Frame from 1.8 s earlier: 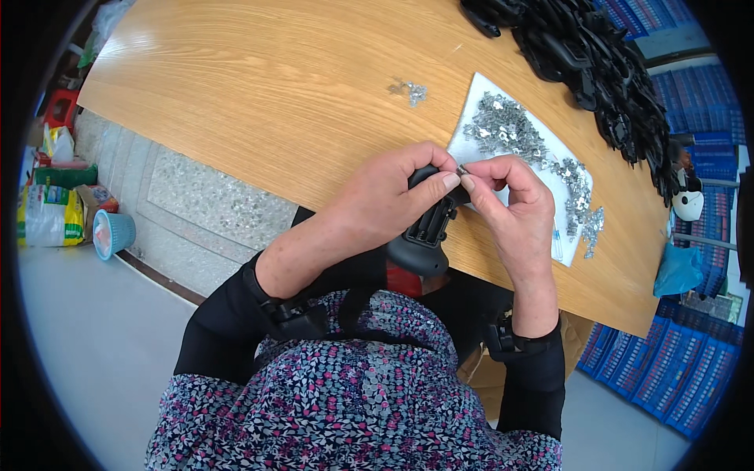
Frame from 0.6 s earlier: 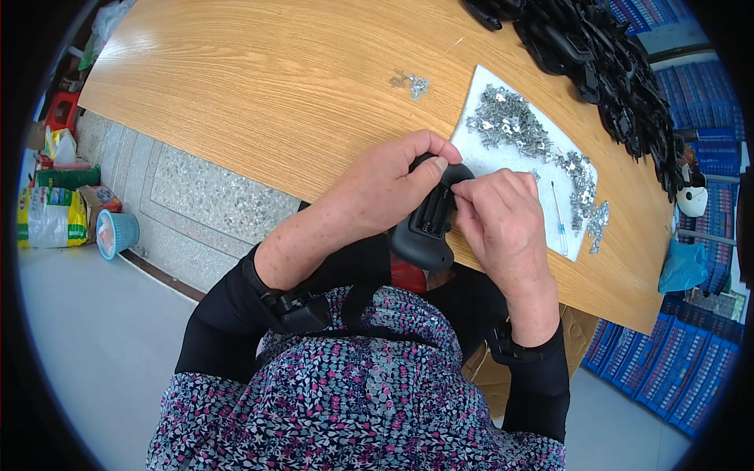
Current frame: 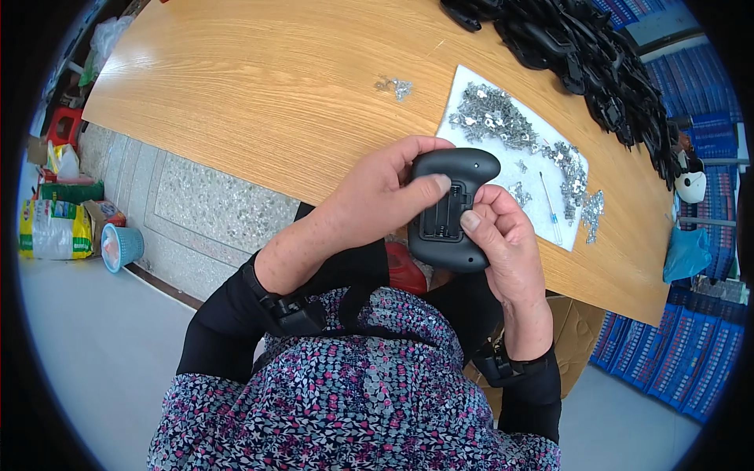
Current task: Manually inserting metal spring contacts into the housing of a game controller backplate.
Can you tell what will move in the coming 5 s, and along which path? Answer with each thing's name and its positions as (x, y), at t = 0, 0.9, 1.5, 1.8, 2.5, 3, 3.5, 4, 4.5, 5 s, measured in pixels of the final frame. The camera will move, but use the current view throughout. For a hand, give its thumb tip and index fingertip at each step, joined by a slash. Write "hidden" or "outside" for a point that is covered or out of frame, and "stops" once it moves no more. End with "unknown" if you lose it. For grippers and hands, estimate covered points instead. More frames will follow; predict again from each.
black controller backplate: (450, 210) (424, 201) (435, 212) (454, 230) (400, 194) (401, 201) (402, 191) (408, 196) (406, 202) (406, 206)
tangled clump of metal spring contacts: (383, 85) (383, 85) (383, 85) (383, 85) (383, 85) (390, 84) (407, 114) (424, 119) (430, 98) (425, 105)
left hand: (436, 181)/(451, 149) (417, 170)/(452, 165) (430, 190)/(462, 176) (440, 203)/(469, 173) (395, 151)/(416, 136) (397, 164)/(419, 148) (399, 116)/(415, 128) (404, 123)/(413, 120) (406, 129)/(414, 130) (407, 141)/(414, 145)
right hand: (464, 213)/(465, 204) (451, 191)/(442, 179) (455, 196)/(450, 175) (471, 196)/(467, 179) (480, 146)/(476, 137) (399, 87)/(395, 86) (428, 122)/(423, 113) (440, 126)/(437, 120) (440, 101)/(439, 95) (431, 86)/(431, 79)

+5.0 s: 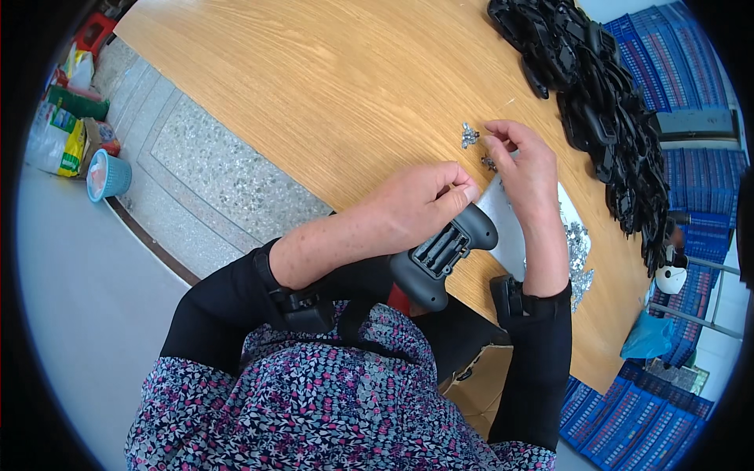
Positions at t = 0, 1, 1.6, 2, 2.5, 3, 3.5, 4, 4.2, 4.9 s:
small metal spring contact: (470, 135) (490, 159) (482, 201) (483, 187) (481, 180) (468, 223) (466, 226) (461, 228) (471, 223) (463, 224)
left hand: (466, 194)/(466, 196) (467, 180)/(465, 185) (473, 192)/(466, 195) (472, 191)/(468, 195) (470, 186)/(468, 192) (470, 192)/(461, 197) (464, 196)/(464, 197) (463, 218)/(467, 205) (456, 211)/(470, 198) (447, 203)/(466, 191)
right hand: (493, 141)/(494, 133) (501, 164)/(495, 166) (499, 188)/(489, 186) (495, 189)/(489, 190) (486, 193)/(481, 196) (480, 241)/(485, 233) (477, 243)/(481, 237) (470, 236)/(475, 228) (478, 238)/(486, 229) (473, 240)/(478, 233)

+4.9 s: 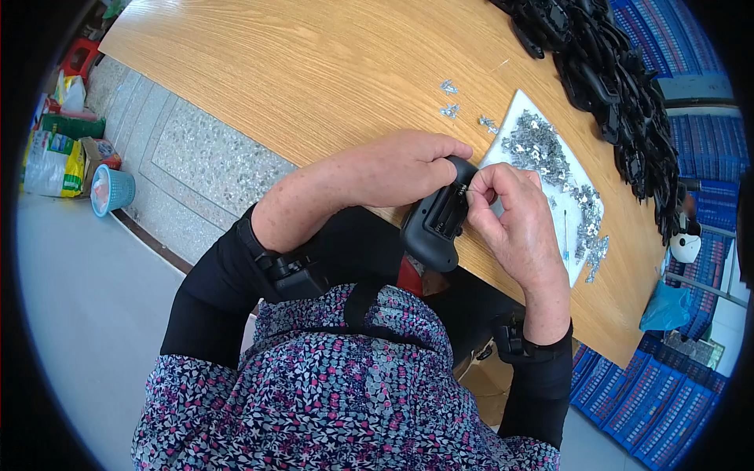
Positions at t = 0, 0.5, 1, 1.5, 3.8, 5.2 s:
black controller backplate: (441, 212) (438, 216) (460, 205) (469, 218) hidden hidden
black controller backplate: hidden hidden hidden hidden (547, 16) (519, 240)
left hand: (446, 169)/(466, 156) (450, 180)/(465, 164) (444, 189)/(479, 159) (457, 191)/(475, 159) (547, 30)/(548, 17) (536, 218)/(537, 187)
right hand: (478, 206)/(482, 198) (473, 198)/(479, 191) (489, 188)/(491, 172) (501, 195)/(503, 181) (547, 387)/(546, 386) (577, 290)/(578, 282)

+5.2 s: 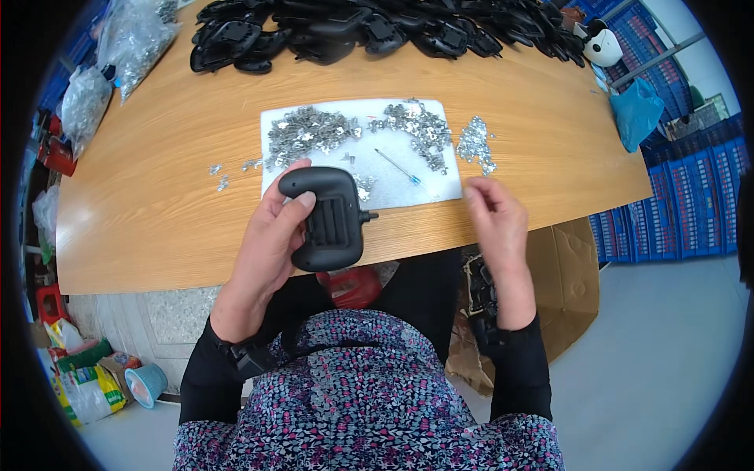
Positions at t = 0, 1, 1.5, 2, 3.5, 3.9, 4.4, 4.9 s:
black controller backplate: (326, 219) (343, 246) (348, 246) (338, 228) (339, 243) (334, 240) stops
left hand: (308, 196)/(312, 167) (338, 227)/(337, 194) (346, 229)/(359, 216) (350, 232)/(348, 222) (323, 217)/(335, 195) (317, 210)/(329, 185) (317, 210)/(328, 186) (309, 208)/(320, 179)
right hand: (470, 194)/(470, 186) (482, 196)/(484, 194) (471, 192)/(474, 193) (367, 226)/(371, 222) (367, 222)/(368, 223) (365, 223)/(363, 220) (366, 227)/(358, 224) (378, 235)/(384, 213)

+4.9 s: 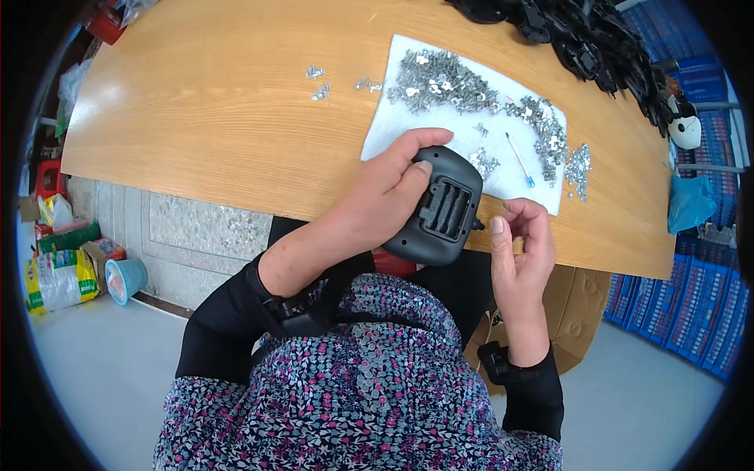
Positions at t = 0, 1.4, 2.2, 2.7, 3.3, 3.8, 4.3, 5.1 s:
black controller backplate: (439, 206) (410, 213) (418, 203) (374, 180) (386, 170) (381, 169) (410, 180) (412, 186)
small metal spring contact: hidden hidden hidden hidden hidden (535, 149) (492, 155) (443, 174)
left hand: (428, 165)/(449, 138) (435, 168)/(455, 164) (402, 160)/(420, 149) (363, 142)/(376, 138) (374, 133)/(388, 128) (368, 133)/(383, 129) (402, 154)/(412, 152) (411, 155)/(426, 160)
right hand: (487, 224)/(501, 204) (442, 174)/(439, 158) (442, 235)/(432, 204) (504, 141)/(505, 131) (559, 169)/(561, 158) (543, 156)/(543, 148) (501, 165)/(504, 155) (459, 181)/(454, 175)

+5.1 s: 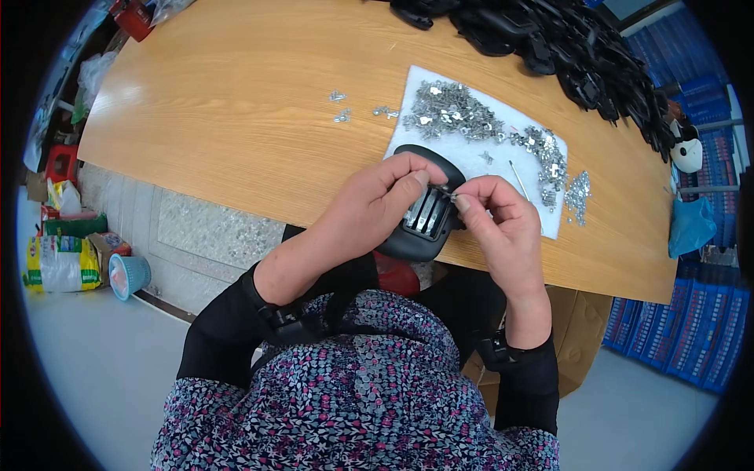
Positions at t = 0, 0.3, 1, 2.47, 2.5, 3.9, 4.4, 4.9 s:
black controller backplate: (422, 206) (419, 205) (415, 209) (439, 185) (433, 186) (427, 187) (486, 243) (504, 204)
small metal spring contact: (450, 197) (453, 189) (432, 188) hidden hidden hidden hidden hidden
left hand: (422, 178)/(435, 183) (409, 175)/(427, 151) (419, 183)/(426, 152) (420, 167)/(442, 150) (417, 160)/(440, 149) (425, 168)/(434, 141) (337, 285)/(336, 284) (343, 297)/(349, 289)
right hand: (464, 204)/(460, 198) (463, 197)/(461, 192) (450, 198)/(451, 190) (493, 175)/(473, 163) (486, 172)/(470, 161) (416, 268)/(452, 196) (519, 244)/(512, 225) (549, 203)/(533, 185)

